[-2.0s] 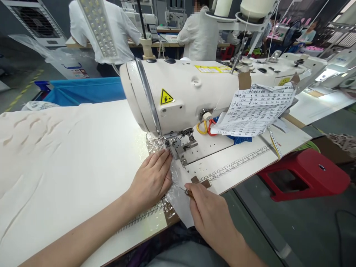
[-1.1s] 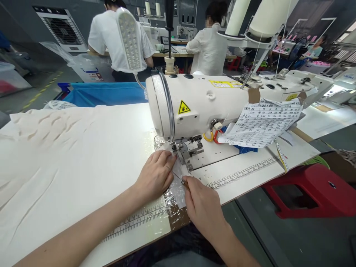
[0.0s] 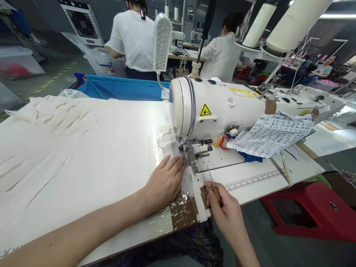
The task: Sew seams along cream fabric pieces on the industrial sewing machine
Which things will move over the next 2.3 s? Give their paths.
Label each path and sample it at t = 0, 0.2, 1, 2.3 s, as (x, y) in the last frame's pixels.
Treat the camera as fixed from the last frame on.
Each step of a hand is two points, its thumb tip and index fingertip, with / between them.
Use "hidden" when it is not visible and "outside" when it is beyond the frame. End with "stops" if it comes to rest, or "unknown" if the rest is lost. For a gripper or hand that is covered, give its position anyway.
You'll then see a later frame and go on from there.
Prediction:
wooden-handled awl: (215, 188) (214, 187) (216, 189) (183, 169)
cream fabric piece: (175, 157) (174, 152) (170, 149) (167, 138)
left hand: (183, 179)/(186, 165) (184, 178)/(187, 165) (185, 179)/(187, 165) (177, 167)/(183, 158)
right hand: (211, 189)/(204, 187) (210, 189)/(204, 188) (212, 191)/(209, 181) (187, 180)/(180, 169)

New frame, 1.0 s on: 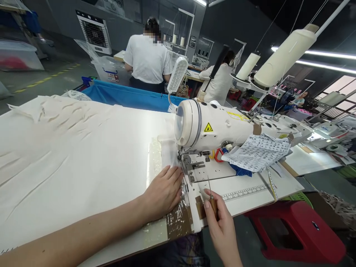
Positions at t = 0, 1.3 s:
wooden-handled awl: (211, 199) (181, 177)
cream fabric piece: (170, 157) (168, 147)
left hand: (182, 188)/(185, 174) (175, 175)/(181, 167)
right hand: (207, 201)/(204, 191) (184, 189)/(178, 178)

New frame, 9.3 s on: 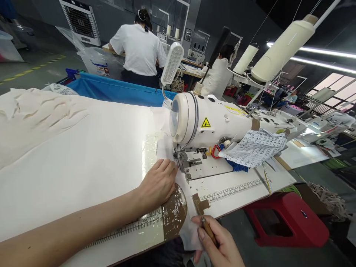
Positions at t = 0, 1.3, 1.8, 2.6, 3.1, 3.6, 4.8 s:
wooden-handled awl: (204, 222) (200, 226) (198, 211) (194, 190) (184, 176) (183, 173) hidden
cream fabric piece: (187, 204) (183, 202) (187, 203) (186, 205) (180, 197) (178, 197) (192, 222)
left hand: (175, 178)/(177, 170) (174, 180)/(179, 169) (174, 178)/(178, 166) (171, 161)/(172, 162) (174, 161)/(173, 163) (175, 162)/(174, 161) (172, 172)/(178, 168)

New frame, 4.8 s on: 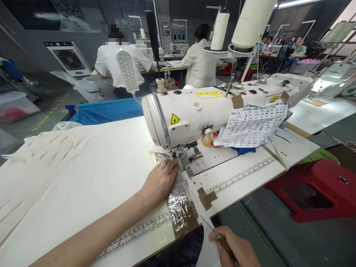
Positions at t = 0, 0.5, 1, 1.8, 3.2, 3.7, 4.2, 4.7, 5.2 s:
wooden-handled awl: hidden hidden (212, 218) (198, 194) (165, 212) (190, 180) (185, 175) stops
cream fabric piece: (201, 217) (203, 217) (195, 221) (187, 212) (166, 208) (176, 189) (173, 186) stops
left hand: (171, 173)/(179, 167) (170, 177)/(178, 166) (169, 174)/(176, 164) (167, 171)/(177, 165) (172, 165)/(174, 166) (169, 161)/(172, 164) stops

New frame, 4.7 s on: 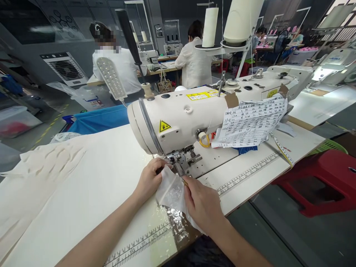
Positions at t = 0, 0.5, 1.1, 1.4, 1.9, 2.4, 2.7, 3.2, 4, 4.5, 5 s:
wooden-handled awl: (184, 182) (182, 181) (181, 179) (182, 179) (182, 180) (203, 214) (198, 213) (195, 207) (187, 198) (184, 190) (185, 200)
cream fabric piece: (172, 193) (173, 192) (172, 191) (171, 190) (172, 193) (185, 215) (186, 215) (186, 209) (184, 203) (178, 196) (178, 196)
left hand: (169, 166)/(170, 169) (170, 167)/(169, 168) (171, 169)/(169, 169) (170, 169)/(168, 169) (171, 170)/(174, 170) (171, 180)/(178, 173) (169, 187)/(180, 173) (172, 186)/(179, 169) (174, 192)/(180, 175) (170, 182)/(174, 169) (178, 190)/(180, 176)
right hand: (188, 186)/(182, 178) (186, 187)/(182, 177) (186, 188)/(181, 177) (186, 188)/(182, 179) (187, 188)/(183, 176) (211, 223)/(199, 211) (209, 223)/(196, 213) (203, 218)/(194, 209) (196, 207)/(187, 201) (190, 197)/(181, 192) (191, 206)/(182, 200)

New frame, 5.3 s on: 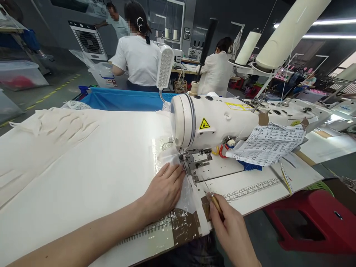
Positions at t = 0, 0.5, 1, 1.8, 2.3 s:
wooden-handled awl: (213, 198) (216, 199) (216, 200) (207, 199) (185, 182)
cream fabric piece: (184, 185) (176, 166) (173, 162) (169, 152) (168, 149)
left hand: (183, 186)/(187, 173) (184, 190)/(188, 175) (184, 191)/(188, 175) (182, 183)/(185, 169) (178, 179)/(182, 170)
right hand: (212, 204)/(205, 199) (213, 204)/(207, 198) (212, 204)/(208, 198) (204, 200)/(200, 192) (186, 192)/(179, 186)

